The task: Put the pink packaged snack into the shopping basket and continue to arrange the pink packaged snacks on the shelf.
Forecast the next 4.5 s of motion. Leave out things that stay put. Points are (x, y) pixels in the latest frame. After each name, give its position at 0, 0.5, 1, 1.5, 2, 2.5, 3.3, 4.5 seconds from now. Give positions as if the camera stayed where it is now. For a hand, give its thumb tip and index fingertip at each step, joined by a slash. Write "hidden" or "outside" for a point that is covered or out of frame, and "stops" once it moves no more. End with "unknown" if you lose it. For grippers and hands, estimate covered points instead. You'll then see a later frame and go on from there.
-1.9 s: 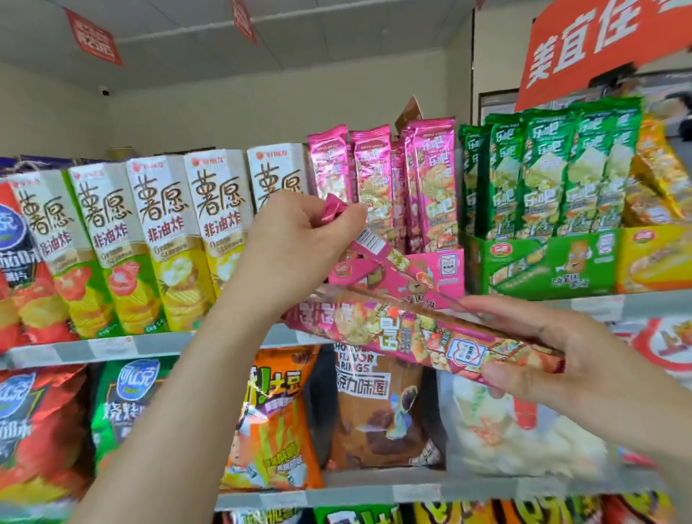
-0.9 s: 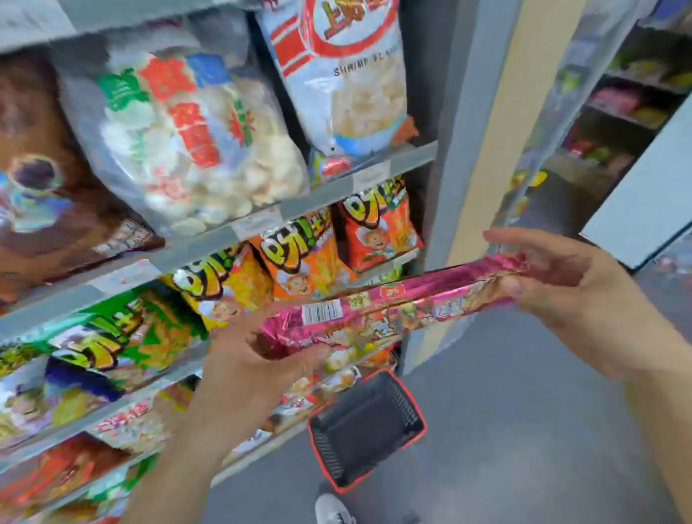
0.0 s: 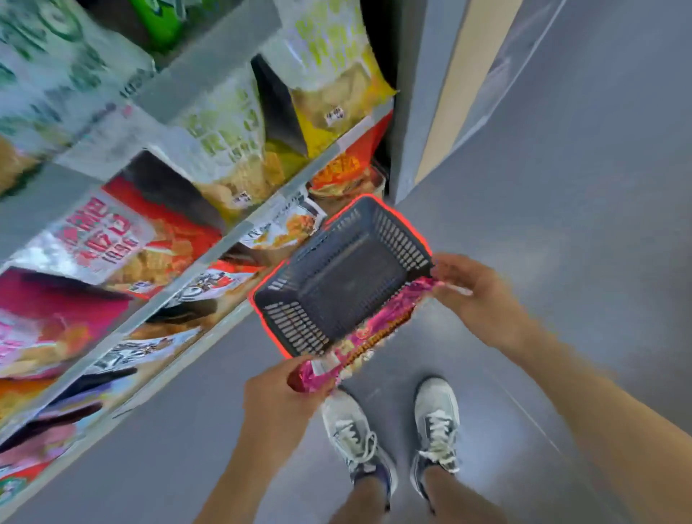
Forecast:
pink snack packet: (368, 333) (347, 282) (347, 276) (332, 298) (332, 298) hidden hidden hidden
left hand: (334, 387)/(331, 372) (331, 306)/(326, 302) (315, 306)/(315, 292) (75, 422)/(100, 391) unknown
right hand: (431, 292)/(427, 265) (421, 271)/(421, 243) (434, 271)/(430, 244) (441, 324)/(396, 293) unknown

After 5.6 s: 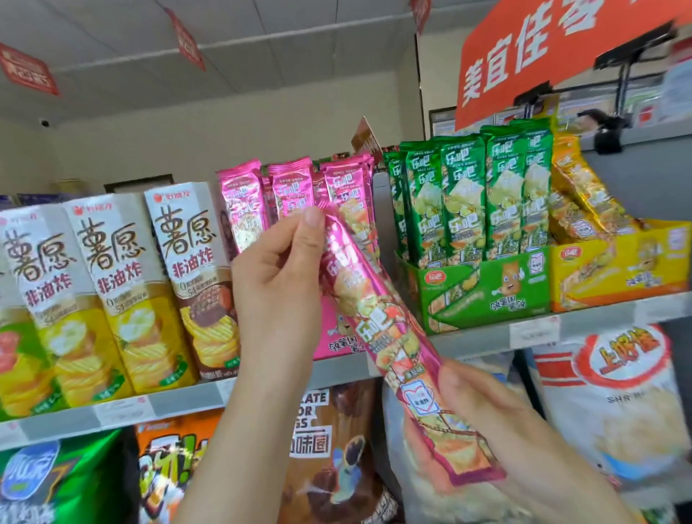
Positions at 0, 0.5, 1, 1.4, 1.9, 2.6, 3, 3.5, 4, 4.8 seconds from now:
pink snack packet: (398, 348) (518, 387) (592, 402) (561, 387) (555, 404) (490, 390) (502, 397) (512, 383) (509, 374) (532, 137)
left hand: (312, 208)/(325, 259) (466, 304)/(404, 275) (582, 383)/(494, 353) (597, 405)/(513, 360) (556, 406)/(528, 371) (483, 400)/(475, 374) (528, 398)/(469, 374) (474, 378)/(448, 363) (475, 331)/(432, 320) (379, 172)/(370, 153)

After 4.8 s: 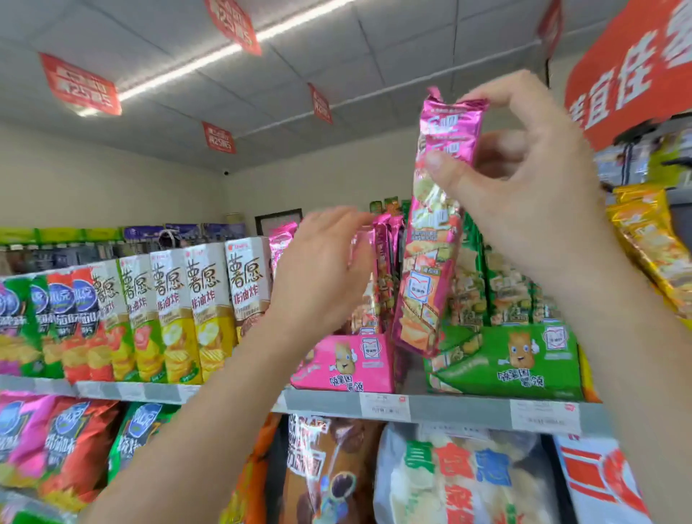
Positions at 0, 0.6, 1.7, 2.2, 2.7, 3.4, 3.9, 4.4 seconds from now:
pink snack packet: (435, 227) (367, 181) (373, 286) hidden hidden hidden hidden hidden
pink snack packet: hidden hidden hidden (371, 255) (440, 167) (455, 409) (467, 451) (473, 514)
left hand: (361, 238)/(366, 220) (341, 246)/(351, 226) (332, 251)/(345, 230) (335, 256)/(339, 221) (344, 226)/(351, 212) (406, 300)/(422, 314) (377, 325)/(394, 340) (367, 348)/(379, 332)
right hand: (426, 153)/(455, 109) (355, 120)/(372, 95) (384, 233)/(371, 238) (358, 199)/(348, 194) (456, 54)/(493, 19) (408, 323)/(397, 290) (501, 474)/(461, 438) outside/(458, 523)

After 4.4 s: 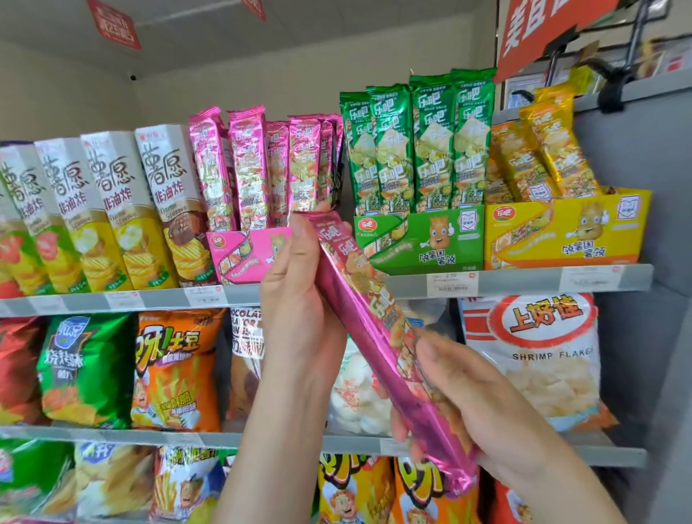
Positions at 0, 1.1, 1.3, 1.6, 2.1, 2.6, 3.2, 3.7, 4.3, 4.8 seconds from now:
pink snack packet: (387, 346) (363, 285) (347, 279) (369, 287) (355, 280) (359, 263) (458, 325) (440, 323) (378, 298) (377, 174)
left hand: (299, 225)/(314, 222) (388, 285)/(386, 277) (360, 275)/(366, 272) (380, 281)/(388, 283) (414, 339)/(391, 304) (404, 364)/(401, 310) (428, 402)/(435, 377) (449, 420)/(417, 357) (377, 345)/(399, 339) (293, 144)/(318, 126)
right hand: (422, 344)/(375, 352) (401, 366)/(393, 323) (395, 416)/(402, 333) (390, 416)/(418, 346) (431, 373)/(429, 344) (426, 366)/(414, 336) (411, 358)/(426, 320) (419, 320)/(423, 291) (366, 233)/(391, 174) (385, 68)/(402, 37)

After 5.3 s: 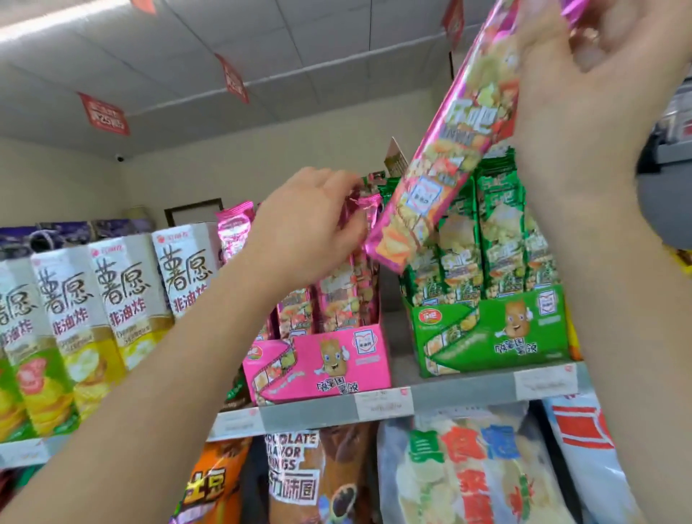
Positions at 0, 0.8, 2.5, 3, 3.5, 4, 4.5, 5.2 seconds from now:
pink snack packet: (415, 274) (351, 271) hidden hidden hidden hidden hidden hidden
pink snack packet: hidden hidden (508, 164) (551, 403) outside outside outside outside
left hand: (362, 207)/(355, 191) (347, 213)/(345, 167) (348, 169)/(359, 163) (462, 296)/(489, 311) (537, 355)/(557, 372) (519, 392)/(529, 388) (556, 452)/(523, 439) (601, 469)/(459, 399)

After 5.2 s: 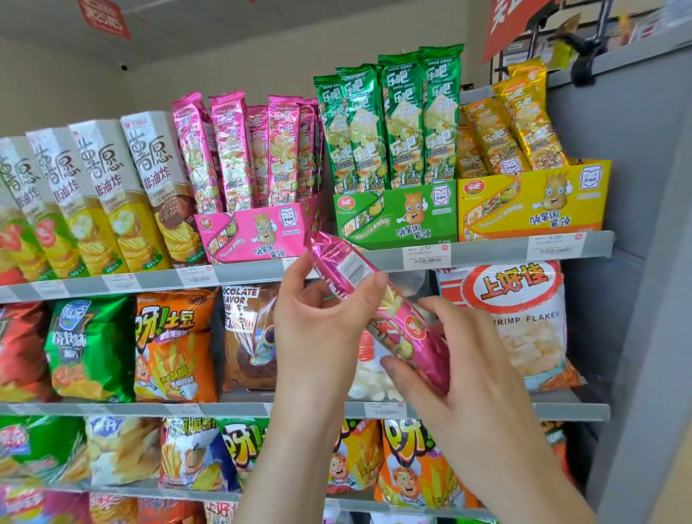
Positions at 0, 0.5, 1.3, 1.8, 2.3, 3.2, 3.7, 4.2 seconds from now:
pink snack packet: (384, 311) (369, 299) (376, 278) (343, 270) (333, 261) (322, 272) (298, 263) (366, 262)
left hand: (384, 273)/(332, 248) (382, 273)/(364, 272) (396, 308)/(404, 284) (365, 299)/(367, 278) (377, 311)/(384, 298) (388, 353)/(397, 325) (354, 337)/(371, 321) (379, 361)/(383, 328)
right hand: (383, 366)/(406, 299) (389, 367)/(405, 319) (428, 323)/(401, 314) (383, 392)/(392, 329) (383, 366)/(384, 319) (400, 358)/(398, 323) (400, 354)/(386, 347) (353, 268)/(402, 150)

